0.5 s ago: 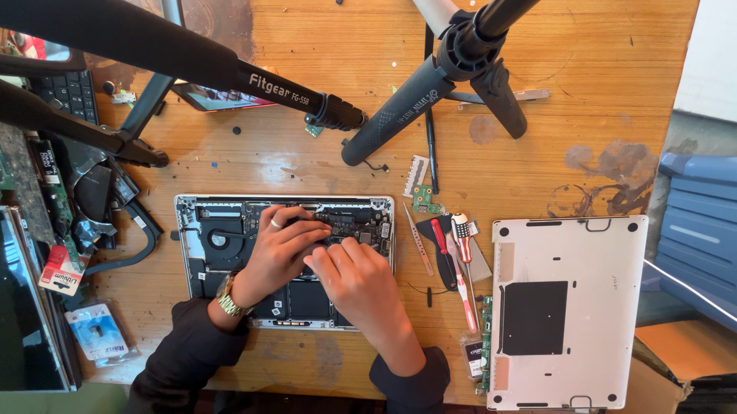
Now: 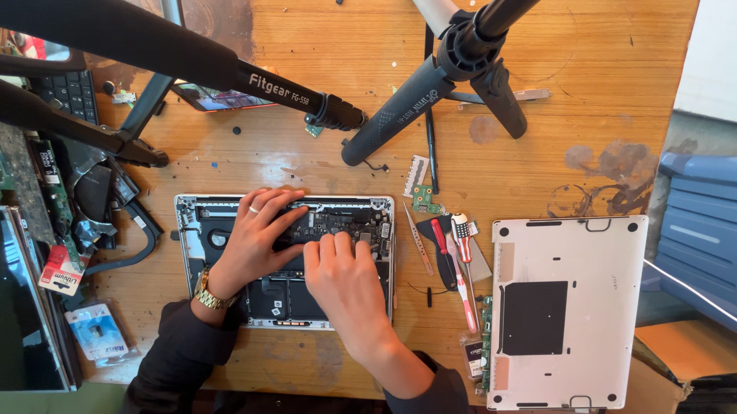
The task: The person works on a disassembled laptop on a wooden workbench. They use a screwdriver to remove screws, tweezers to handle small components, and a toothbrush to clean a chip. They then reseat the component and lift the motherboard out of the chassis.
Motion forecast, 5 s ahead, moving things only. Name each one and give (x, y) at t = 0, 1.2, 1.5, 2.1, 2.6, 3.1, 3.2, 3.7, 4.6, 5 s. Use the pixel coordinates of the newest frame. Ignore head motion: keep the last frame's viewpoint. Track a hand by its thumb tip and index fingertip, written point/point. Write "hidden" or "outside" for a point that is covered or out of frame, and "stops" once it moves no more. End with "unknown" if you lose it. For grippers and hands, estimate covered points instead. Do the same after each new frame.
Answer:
black laptop motherboard: (327, 224) (327, 227) (327, 227) (327, 230) (328, 234) (331, 242) (332, 242) (339, 242) (363, 236) (360, 239)
left hand: (303, 247)/(304, 209) (302, 248)/(304, 210) (306, 251)/(304, 209) (308, 248)/(301, 212) (311, 249)/(301, 217) (313, 252)/(304, 222) (316, 252)/(306, 224) (332, 253)/(321, 224) (291, 220)/(286, 216) (289, 216)/(283, 211)
right hand: (328, 262)/(327, 259) (323, 265)/(322, 268) (328, 265)/(328, 265) (420, 250)/(428, 238) (372, 260)/(395, 233) (382, 264)/(398, 242) (376, 263)/(395, 242) (370, 258)/(378, 238) (412, 262)/(428, 252) (402, 265)/(422, 260)

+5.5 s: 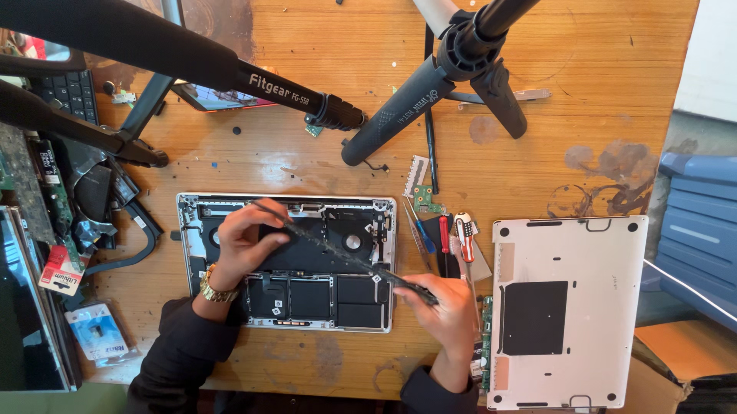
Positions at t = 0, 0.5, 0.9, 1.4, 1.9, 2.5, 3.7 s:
black laptop motherboard: (351, 259) (343, 253) (343, 248) (338, 248) (340, 250) (332, 254) (328, 244)
left hand: (288, 239)/(280, 227) (278, 225)/(270, 220) (277, 223)/(269, 218) (272, 251)/(262, 244) (305, 262)/(308, 221) (297, 267)/(296, 231) (297, 259)/(293, 221)
right hand: (397, 290)/(406, 279) (399, 286)/(393, 281) (410, 275)/(413, 249) (411, 260)/(415, 238) (407, 261)/(410, 236) (412, 261)/(415, 247) (421, 253)/(427, 248)

